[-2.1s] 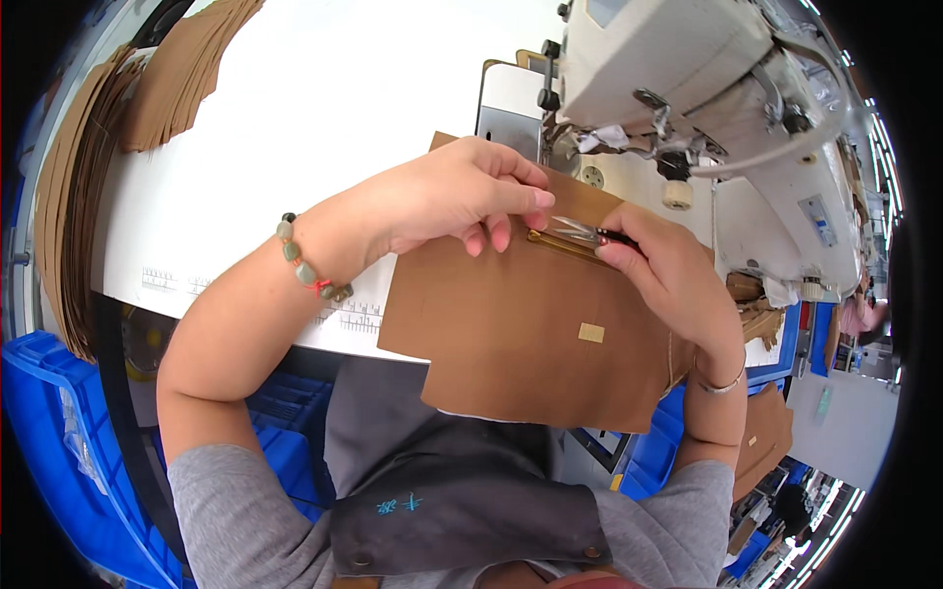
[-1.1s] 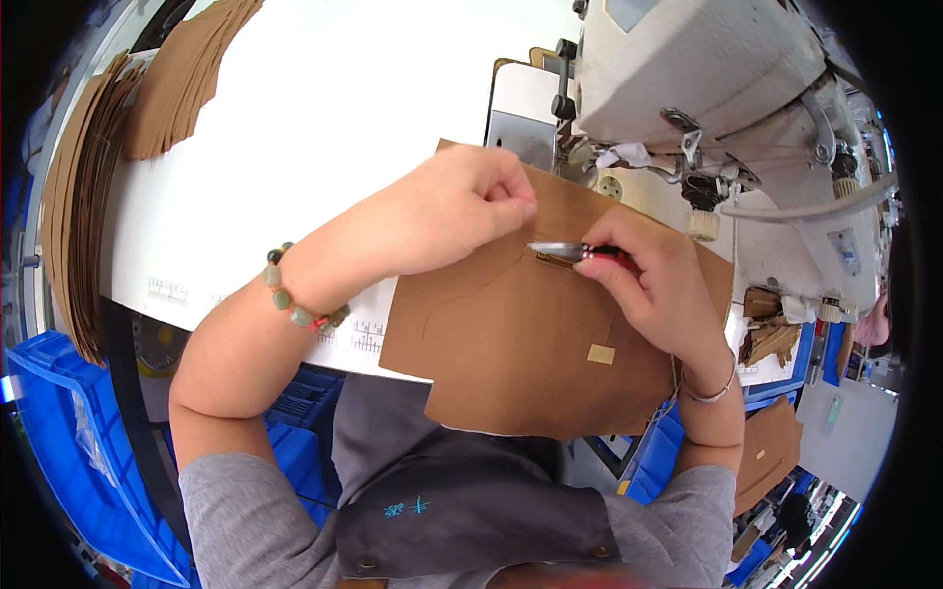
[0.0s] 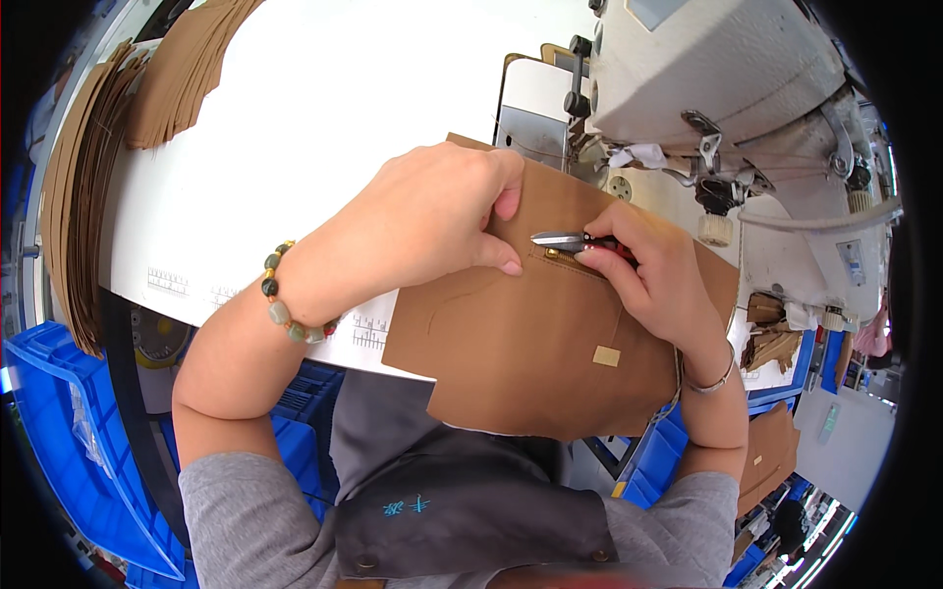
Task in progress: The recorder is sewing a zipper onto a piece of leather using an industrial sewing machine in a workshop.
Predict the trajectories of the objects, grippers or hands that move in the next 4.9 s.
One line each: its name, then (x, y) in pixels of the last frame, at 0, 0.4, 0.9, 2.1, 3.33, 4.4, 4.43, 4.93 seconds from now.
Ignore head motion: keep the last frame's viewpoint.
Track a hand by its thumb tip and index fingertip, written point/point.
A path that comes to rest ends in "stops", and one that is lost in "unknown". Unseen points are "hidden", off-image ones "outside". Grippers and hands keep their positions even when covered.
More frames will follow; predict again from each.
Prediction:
brown panel with gold zipper and label: (556, 306) (556, 308) (556, 308) (565, 311) (591, 263) (612, 240) (604, 244) (612, 245)
red-handled thread snips: (584, 243) (594, 239) (585, 248) (754, 319) (751, 334) stops
left hand: (504, 265)/(488, 208) (511, 262)/(507, 214) (522, 239)/(514, 229) (528, 181)/(547, 149) (524, 150)/(515, 137) (557, 260)/(568, 170) (554, 259)/(564, 170) (566, 262)/(575, 169)
right hand: (586, 252)/(601, 239) (599, 250)/(609, 239) (587, 258)/(602, 241) (748, 324)/(760, 310) (628, 293)/(647, 215) unknown

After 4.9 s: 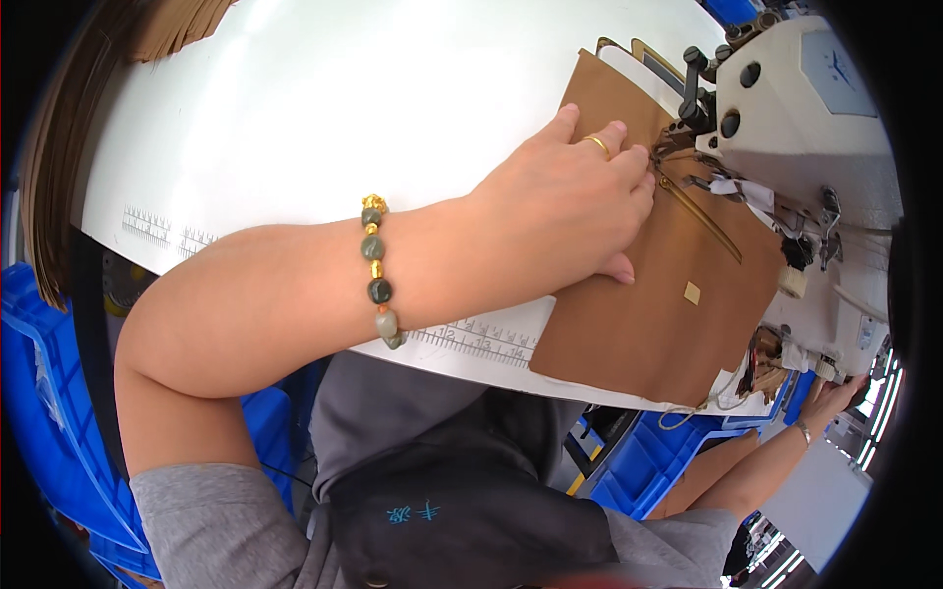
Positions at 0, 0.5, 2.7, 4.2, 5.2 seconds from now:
brown panel with gold zipper and label: (660, 258) (660, 258) (648, 276) (642, 273) (644, 263)
left hand: (612, 265)/(641, 172) (622, 261)/(627, 179) (579, 252)/(616, 164) stops
right hand: (859, 370)/(856, 357) (850, 373)/(851, 362) (620, 260)/(650, 215) (610, 254)/(645, 196) (610, 249)/(643, 192)

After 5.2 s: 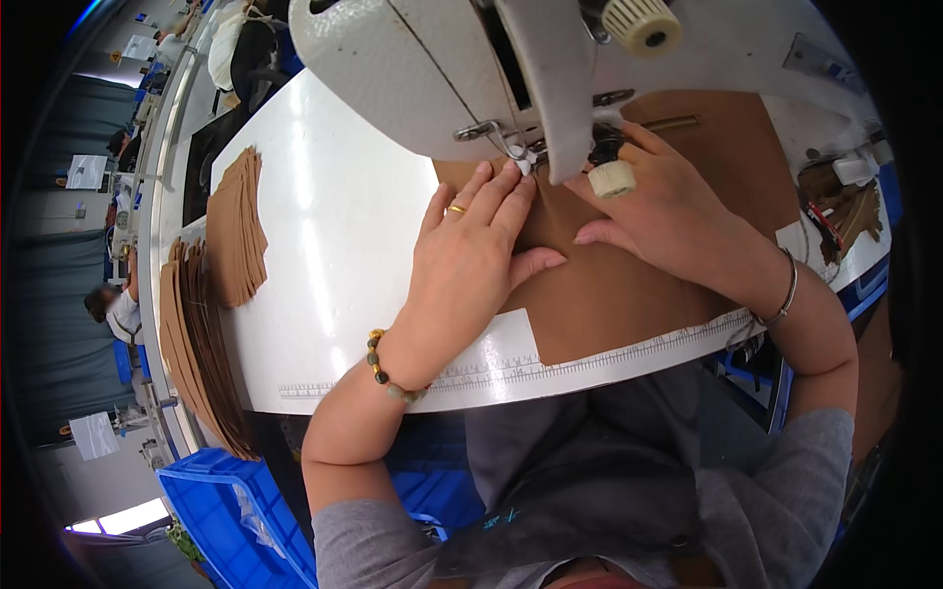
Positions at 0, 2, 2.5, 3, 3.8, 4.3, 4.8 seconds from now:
brown panel with gold zipper and label: (619, 228) (609, 199) (585, 311) (580, 344) (554, 351) (547, 349) (548, 344)
red-handled thread snips: (819, 225) (819, 225) (819, 225) (819, 225) (628, 261) (566, 212) (650, 173)
left hand: (553, 260)/(524, 180) (543, 339)/(528, 245) (523, 439)/(499, 365) (520, 452)/(503, 396) (513, 422)/(508, 393) stops

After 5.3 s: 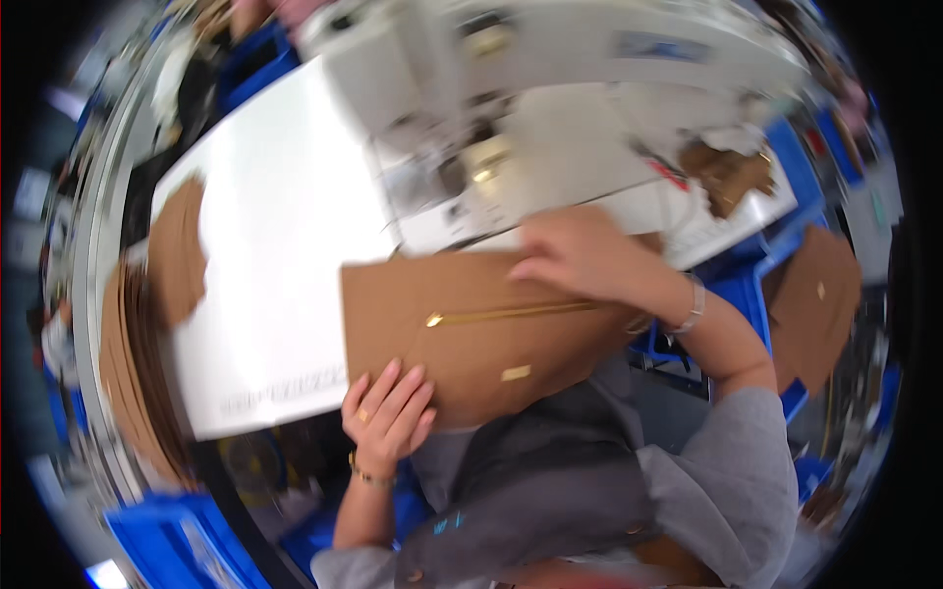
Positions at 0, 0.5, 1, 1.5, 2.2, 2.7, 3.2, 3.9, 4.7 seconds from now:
brown panel with gold zipper and label: (486, 336) (834, 235) (815, 280) stops
brown zipper strip: hidden hidden hidden (719, 180) (735, 178) (543, 259) (521, 243) (513, 246) (519, 274)
small brown pocket lining piece: hidden hidden hidden hidden hidden hidden hidden (176, 256) (392, 300)
left hand: (427, 408)/(419, 384) (314, 388)/(292, 358) (320, 383)/(304, 355) (326, 385)/(312, 358) (342, 378)/(331, 354) (440, 258)/(421, 204) (413, 196)/(397, 158) (160, 293)/(161, 298) (340, 323)/(356, 292)
right hand: (516, 279)/(543, 246) (869, 298)/(862, 300) (740, 173)/(736, 162) (722, 164)/(717, 157) (753, 155)/(761, 139) (571, 264)/(551, 251) (524, 223)/(491, 211) (514, 219)/(485, 208) (517, 231)/(497, 218)

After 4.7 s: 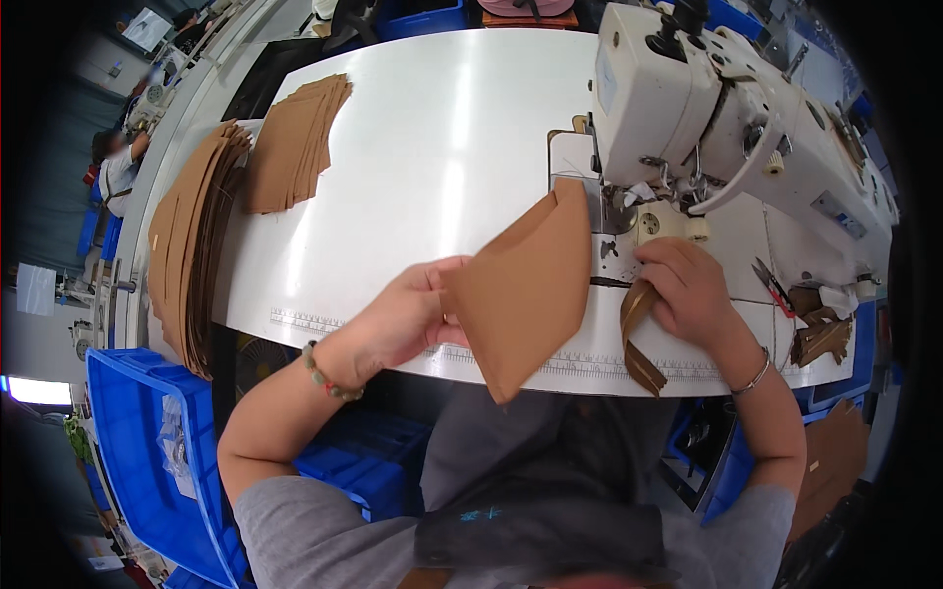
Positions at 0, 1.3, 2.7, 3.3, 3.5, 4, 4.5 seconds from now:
brown zipper strip: (635, 327) (601, 375) (641, 337) (636, 325) (636, 322) (634, 309) hidden
small brown pocket lining piece: (523, 292) (556, 331) (606, 331) (610, 330) (610, 324) (612, 319) (623, 297)
left hand: (464, 287)/(492, 267) (497, 376)/(493, 351) (572, 280)/(596, 240) (584, 302)/(603, 241) (586, 294)/(603, 231) (573, 307)/(596, 256) (542, 412)/(574, 392)
right hand: (651, 289)/(645, 269) (637, 318)/(622, 299) (625, 272)/(618, 245) (636, 278)/(619, 241) (639, 268)/(618, 231) (648, 253)/(607, 226) (614, 412)/(597, 382)

